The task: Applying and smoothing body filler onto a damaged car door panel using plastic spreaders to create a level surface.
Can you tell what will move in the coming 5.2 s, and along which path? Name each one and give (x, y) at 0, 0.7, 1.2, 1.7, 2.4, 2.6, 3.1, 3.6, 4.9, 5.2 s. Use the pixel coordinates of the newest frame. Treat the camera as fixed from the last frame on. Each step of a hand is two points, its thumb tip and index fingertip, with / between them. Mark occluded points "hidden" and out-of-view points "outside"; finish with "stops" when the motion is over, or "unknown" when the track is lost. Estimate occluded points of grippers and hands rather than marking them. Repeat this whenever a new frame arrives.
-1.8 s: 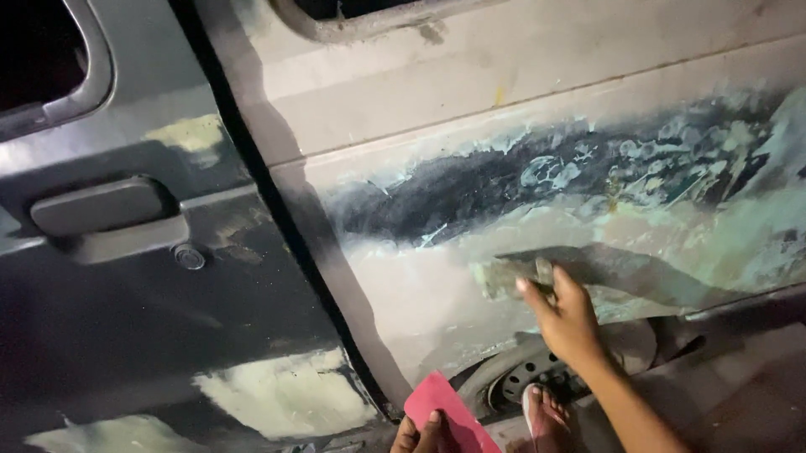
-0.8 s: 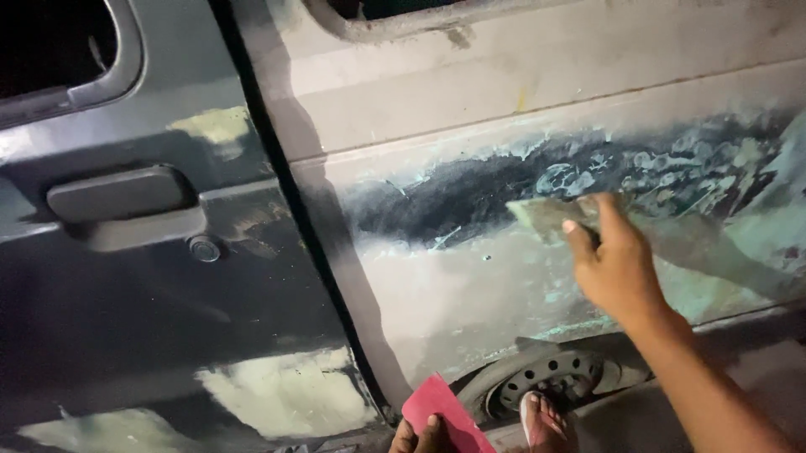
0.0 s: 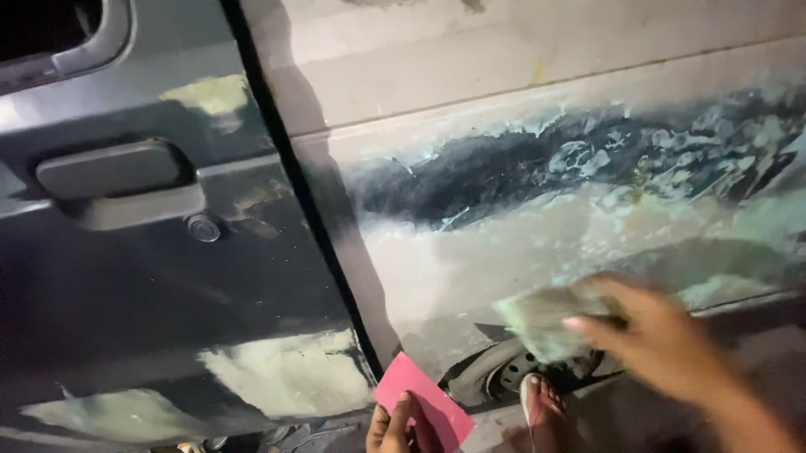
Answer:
pink plastic spreader: (424, 403) (449, 408) (455, 391) (445, 388) (452, 404) (452, 409) (467, 405) (470, 414) stops
grey-green filler-stained spreader: (554, 322) (712, 375) (687, 381) (515, 395) (538, 386) (542, 387) (534, 384) (533, 393) (533, 393) (531, 401)
left hand: (406, 393)/(396, 426) (429, 398)/(431, 406) (442, 404)/(434, 385) (443, 398)/(431, 385) (446, 408)/(433, 385) (437, 399)/(437, 385) (458, 396)/(455, 386) (464, 403)/(456, 428) (465, 404)/(441, 444) (465, 406)/(444, 442)
right hand: (583, 325)/(586, 295) (734, 373)/(729, 335) (695, 394)/(703, 364) (519, 440)/(530, 399) (550, 394)/(546, 400) (556, 397)/(545, 395) (554, 403)/(565, 379) (550, 403)/(560, 378) (549, 403)/(558, 382) (545, 408)/(550, 386)

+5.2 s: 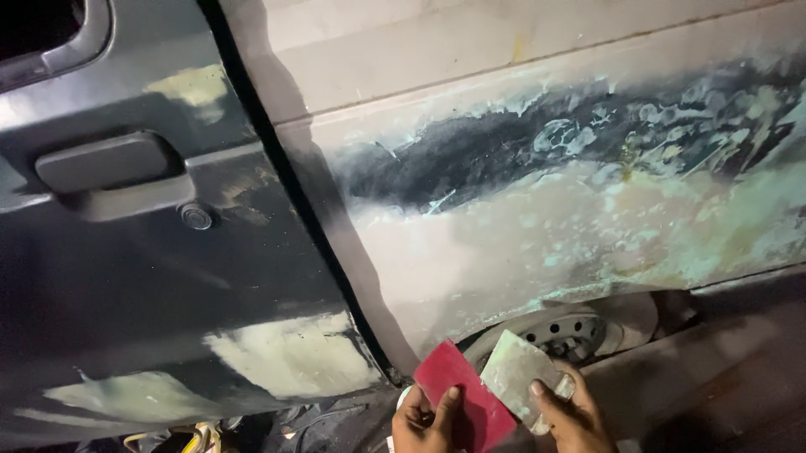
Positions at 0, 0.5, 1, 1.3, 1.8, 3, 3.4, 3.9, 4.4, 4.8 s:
pink plastic spreader: (463, 396) (461, 396) (455, 387) (427, 368) (467, 397) (483, 398) (457, 386) (457, 369) (441, 377) (462, 371)
grey-green filler-stained spreader: (525, 380) (518, 391) (509, 398) (513, 414) (534, 375) (546, 392) (560, 360) (470, 206) (485, 300) (467, 186)
left hand: (458, 385)/(437, 420) (454, 384)/(428, 425) (445, 378)/(443, 385) (427, 377)/(431, 369) (471, 390)/(461, 414) (461, 413)/(483, 380) (447, 378)/(446, 393) (451, 374)/(438, 381) (433, 379)/(427, 385) (459, 376)/(447, 382)
right hand: (538, 387)/(544, 365) (526, 401)/(529, 370) (513, 412)/(517, 381) (520, 408)/(525, 379) (554, 380)/(543, 368) (570, 420)/(553, 381) (575, 369)/(581, 359) (493, 232)/(454, 217) (506, 328)/(461, 307) (510, 220)/(459, 189)

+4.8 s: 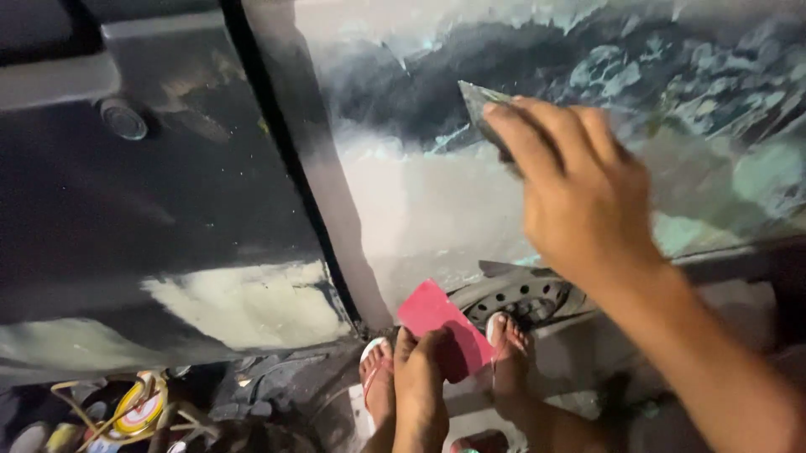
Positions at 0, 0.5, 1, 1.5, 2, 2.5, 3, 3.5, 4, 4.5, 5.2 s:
pink plastic spreader: (446, 330) (424, 331) (425, 321) (424, 325) (407, 323) (454, 360) (441, 340) (432, 349) (424, 340) (467, 353) (447, 355)
grey-green filler-stained spreader: (492, 118) (492, 241) (531, 74) (450, 198) (486, 350) (513, 372) (528, 328) (467, 342) (499, 342) (504, 346) (500, 328)
left hand: (442, 334)/(430, 340) (416, 332)/(414, 326) (421, 326)/(416, 307) (418, 329)/(417, 323) (405, 334)/(406, 319) (436, 370)/(453, 372) (438, 351)/(437, 341) (421, 343)/(424, 329) (436, 348)/(435, 338) (470, 368)/(475, 363) (436, 346)/(442, 341)
right hand: (536, 166)/(485, 120) (515, 283)/(467, 247) (576, 122)/(520, 72) (463, 224)/(419, 203) (496, 337)/(493, 320) (516, 329)/(513, 320) (550, 328)/(535, 323) (505, 362)/(476, 348) (518, 333)/(512, 331) (514, 337)/(520, 323) (512, 345)/(508, 322)

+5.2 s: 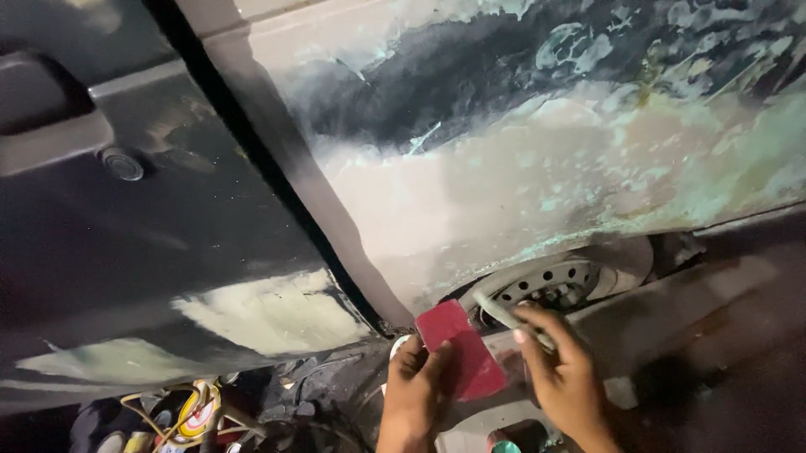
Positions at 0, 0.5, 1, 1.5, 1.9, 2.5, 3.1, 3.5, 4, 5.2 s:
pink plastic spreader: (460, 350) (439, 331) (458, 338) (472, 354) (459, 333) (451, 323) (445, 320) (445, 321) (439, 328) (482, 344)
grey-green filler-stained spreader: (510, 320) (465, 333) (530, 301) (533, 294) (562, 314) (467, 150) (473, 263) (470, 222) (465, 158) (536, 353)
left hand: (447, 342)/(454, 336) (433, 337)/(433, 314) (452, 337)/(454, 323) (463, 350)/(470, 336) (442, 327)/(441, 314) (443, 330)/(444, 319) (437, 326)/(438, 320) (437, 327)/(438, 323) (428, 331)/(430, 324) (450, 377)/(476, 341)
right hand: (523, 336)/(518, 313) (508, 354)/(468, 336) (543, 317)/(529, 297) (550, 314)/(540, 290) (584, 301)/(564, 300) (472, 184)/(427, 165) (526, 275)/(459, 266) (510, 115)/(443, 86) (479, 197)/(427, 180) (535, 317)/(522, 305)

